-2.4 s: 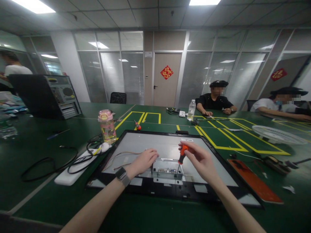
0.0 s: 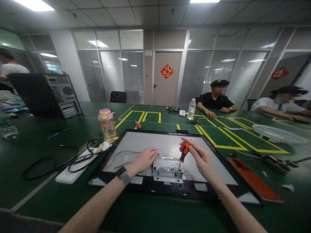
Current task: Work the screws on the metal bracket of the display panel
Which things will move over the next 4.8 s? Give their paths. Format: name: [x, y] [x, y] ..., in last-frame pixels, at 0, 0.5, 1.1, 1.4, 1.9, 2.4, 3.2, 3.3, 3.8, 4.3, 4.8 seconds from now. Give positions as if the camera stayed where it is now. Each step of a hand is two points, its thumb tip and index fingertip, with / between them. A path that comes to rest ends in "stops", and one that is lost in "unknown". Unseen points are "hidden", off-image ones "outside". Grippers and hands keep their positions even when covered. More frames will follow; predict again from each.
right hand: [188, 146]/[181, 140] [189, 146]/[183, 143] [188, 147]/[183, 147] [187, 150]/[183, 150] [187, 150]/[181, 149] [187, 148]/[182, 145] [189, 147]/[184, 141] stops

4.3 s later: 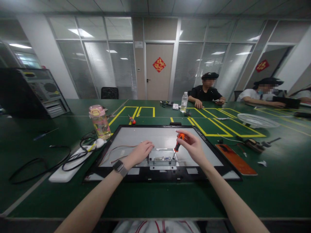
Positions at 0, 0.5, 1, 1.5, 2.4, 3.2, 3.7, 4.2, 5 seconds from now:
right hand: [178, 138]/[176, 132] [181, 136]/[175, 131] [181, 137]/[176, 135] [182, 138]/[178, 138] [179, 139]/[177, 134] [182, 137]/[176, 135] [182, 138]/[179, 137] [182, 139]/[178, 138] [180, 138]/[175, 133]

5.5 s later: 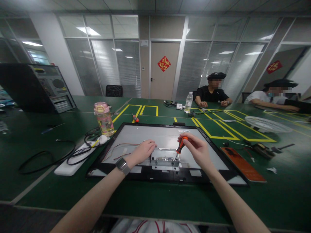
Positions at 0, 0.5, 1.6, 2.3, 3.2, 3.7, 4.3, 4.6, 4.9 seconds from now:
orange and black screwdriver: [180, 148] [180, 150] [173, 146] [171, 147] [161, 147] [166, 149] stops
right hand: [184, 140]/[180, 137] [187, 140]/[182, 141] [177, 139]/[180, 133] [174, 141]/[177, 135] [160, 142]/[158, 135] [169, 142]/[169, 139] [172, 139]/[167, 134] [171, 141]/[166, 135] [170, 142]/[167, 140]

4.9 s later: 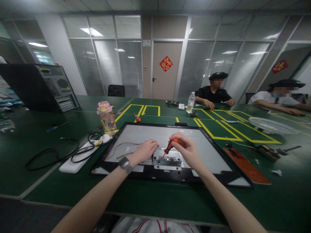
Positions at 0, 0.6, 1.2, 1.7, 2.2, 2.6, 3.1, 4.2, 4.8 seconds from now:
right hand: [172, 142]/[169, 140] [172, 143]/[167, 136] [173, 140]/[169, 134] [173, 140]/[168, 134] [175, 140]/[168, 133] [175, 139]/[169, 131] [174, 139]/[169, 135] [173, 141]/[169, 139] [173, 140]/[168, 134]

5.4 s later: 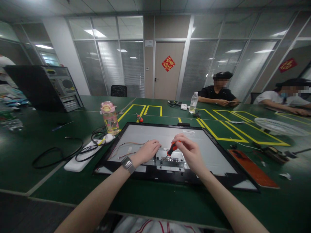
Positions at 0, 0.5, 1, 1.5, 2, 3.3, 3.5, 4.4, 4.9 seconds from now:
left hand: [160, 146]/[163, 147] [160, 146]/[163, 148] [160, 146]/[163, 147] [160, 146]/[163, 147] [159, 164]/[162, 149] stops
right hand: [177, 142]/[172, 141] [176, 142]/[172, 138] [176, 142]/[172, 140] [177, 141]/[173, 135] [176, 142]/[173, 137] [178, 140]/[171, 137] [176, 143]/[171, 138] [176, 145]/[171, 135] [177, 143]/[173, 133]

